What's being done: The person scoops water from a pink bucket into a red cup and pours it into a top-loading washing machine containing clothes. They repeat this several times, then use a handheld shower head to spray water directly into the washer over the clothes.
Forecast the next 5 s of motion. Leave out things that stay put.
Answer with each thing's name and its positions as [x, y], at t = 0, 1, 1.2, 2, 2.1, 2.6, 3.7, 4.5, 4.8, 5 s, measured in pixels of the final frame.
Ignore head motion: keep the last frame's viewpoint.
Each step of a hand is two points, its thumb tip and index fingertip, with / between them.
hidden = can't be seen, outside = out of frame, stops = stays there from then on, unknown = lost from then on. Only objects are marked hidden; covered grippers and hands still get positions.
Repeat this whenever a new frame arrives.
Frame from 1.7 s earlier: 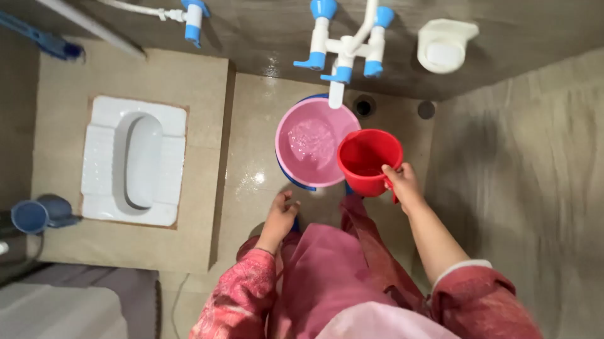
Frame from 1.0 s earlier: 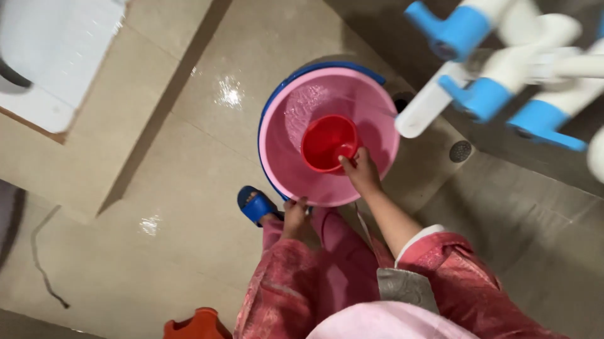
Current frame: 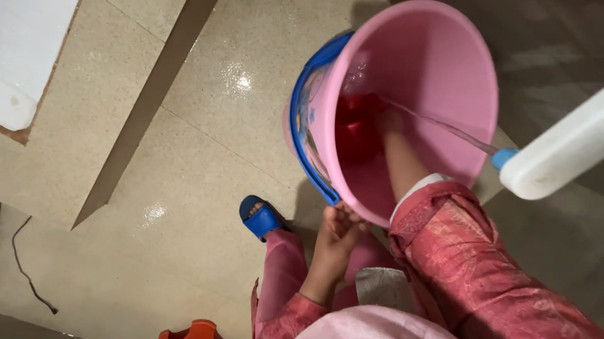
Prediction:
red plastic mug: [361, 127] [367, 119] [367, 138] [495, 137] [498, 133] [433, 120] [434, 99] [432, 102] [440, 96] [442, 100]
pink bucket with blue handle: [401, 115] [414, 139] [393, 135] [396, 103] stops
left hand: [367, 227]/[354, 209] [337, 242]/[332, 229] [309, 237]/[305, 223] [351, 312]/[323, 253] [432, 275]/[375, 212] [381, 172]/[366, 170] [327, 206]/[276, 163] [323, 207]/[300, 169] stops
right hand: [368, 112]/[376, 106] [392, 136]/[403, 127] [399, 164]/[408, 152] [519, 194]/[530, 177] [525, 194]/[536, 178] [461, 171]/[468, 155] [456, 140]/[474, 116] [452, 145]/[471, 123] [461, 143]/[480, 122] [462, 146]/[482, 128]

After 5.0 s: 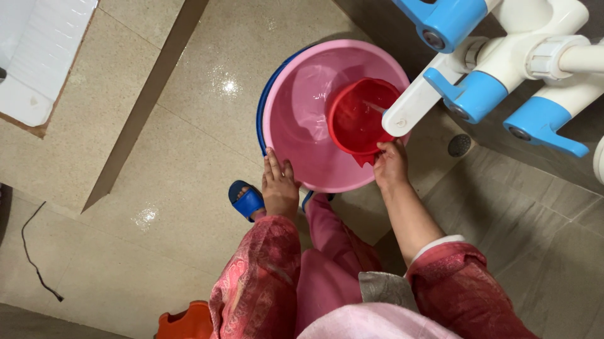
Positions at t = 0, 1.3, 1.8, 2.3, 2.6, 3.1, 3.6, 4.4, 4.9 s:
red plastic mug: [364, 117] [360, 121] [301, 173] outside outside outside outside outside outside
left hand: [301, 182]/[286, 160] [299, 189]/[288, 167] [275, 254]/[261, 236] outside outside outside outside outside outside
right hand: [377, 142]/[387, 132] [373, 147]/[384, 138] [332, 187]/[339, 175] outside outside outside unknown

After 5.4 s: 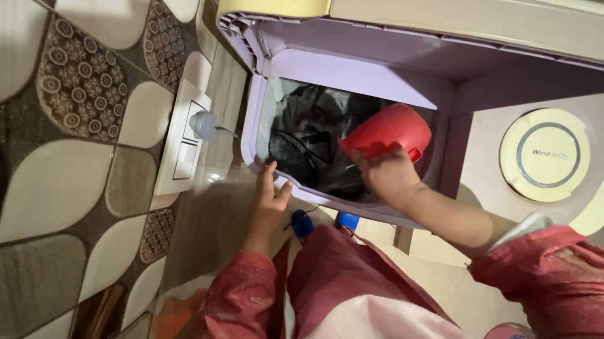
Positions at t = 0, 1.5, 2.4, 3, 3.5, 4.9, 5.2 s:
red plastic mug: [387, 135] outside outside outside outside outside outside
left hand: [291, 185]/[273, 164] [325, 186]/[314, 161] [519, 316]/[534, 299] outside outside outside outside
right hand: [364, 173]/[355, 152] outside outside outside outside outside outside

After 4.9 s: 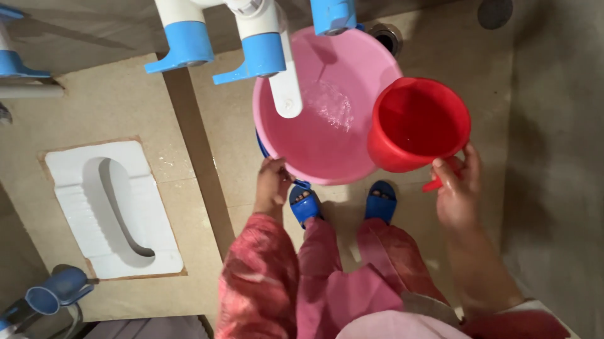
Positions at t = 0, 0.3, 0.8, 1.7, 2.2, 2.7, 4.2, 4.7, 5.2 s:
red plastic mug: [418, 124] [371, 120] [317, 155] [320, 141] [319, 147] [326, 143] [300, 231] outside outside
pink bucket with blue handle: [327, 106] [321, 113] [322, 136] [336, 143] [330, 142] [336, 143] [326, 151] stops
left hand: [288, 168]/[286, 163] [291, 168]/[288, 166] [276, 185]/[274, 184] [279, 189]/[279, 188] [276, 188]/[275, 188] [277, 189]/[276, 191] [253, 272]/[254, 254] outside outside
right hand: [435, 162]/[457, 138] [384, 131]/[402, 116] [325, 125]/[334, 125] [331, 118]/[337, 117] [313, 143]/[325, 141] [321, 137]/[333, 132] [337, 263]/[338, 257] outside outside

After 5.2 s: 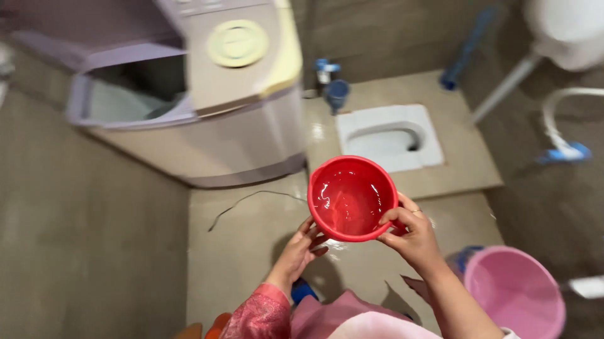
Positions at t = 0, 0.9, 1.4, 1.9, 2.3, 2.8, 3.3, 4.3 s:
red plastic mug: [352, 199] [128, 130] [110, 110] [97, 89] [111, 73] outside outside outside
washing machine wash tub lid: [99, 26] [99, 26] [99, 26] [99, 26] [99, 26] [75, 4] [101, 34] [124, 53]
white wash timer knob: hidden hidden outside outside outside outside outside [131, 8]
left hand: [317, 232]/[317, 216] [129, 179]/[133, 178] [92, 136]/[102, 156] [76, 102]/[80, 125] [75, 71]/[78, 89] [43, 1]/outside [56, 20]/[38, 6] [72, 56]/[68, 46]
right hand: [377, 233]/[382, 225] [160, 138]/[161, 125] [146, 118]/[152, 111] [141, 97]/[146, 101] [168, 89]/[169, 100] [227, 32]/[231, 23] [224, 11]/outside [133, 8]/[135, 7]

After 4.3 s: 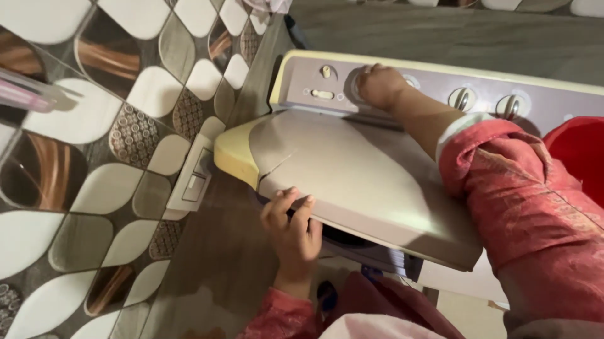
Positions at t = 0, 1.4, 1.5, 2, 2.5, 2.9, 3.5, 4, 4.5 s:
red plastic mug: [578, 151] [578, 151] [578, 151] [578, 151] [578, 151] [578, 151] [578, 151] [589, 224] outside
washing machine wash tub lid: [354, 184] [348, 183] [348, 180] [355, 142] [366, 137] [364, 152] [359, 152] stops
white wash timer knob: [366, 85] [367, 89] [366, 91] [356, 108] hidden hidden hidden hidden hidden
left hand: [310, 209]/[314, 198] [300, 201]/[311, 188] [301, 196]/[311, 182] [306, 146]/[319, 125] [313, 138]/[336, 104] [314, 147]/[327, 113] [296, 218]/[301, 200] [310, 250]/[312, 236] [309, 248]/[309, 233]
right hand: [366, 83]/[367, 79] [362, 81]/[374, 84] [362, 88]/[384, 94] [546, 156]/[519, 169] [440, 296]/[434, 297] [440, 299]/[436, 297] [511, 293]/[501, 301] [590, 278]/outside outside

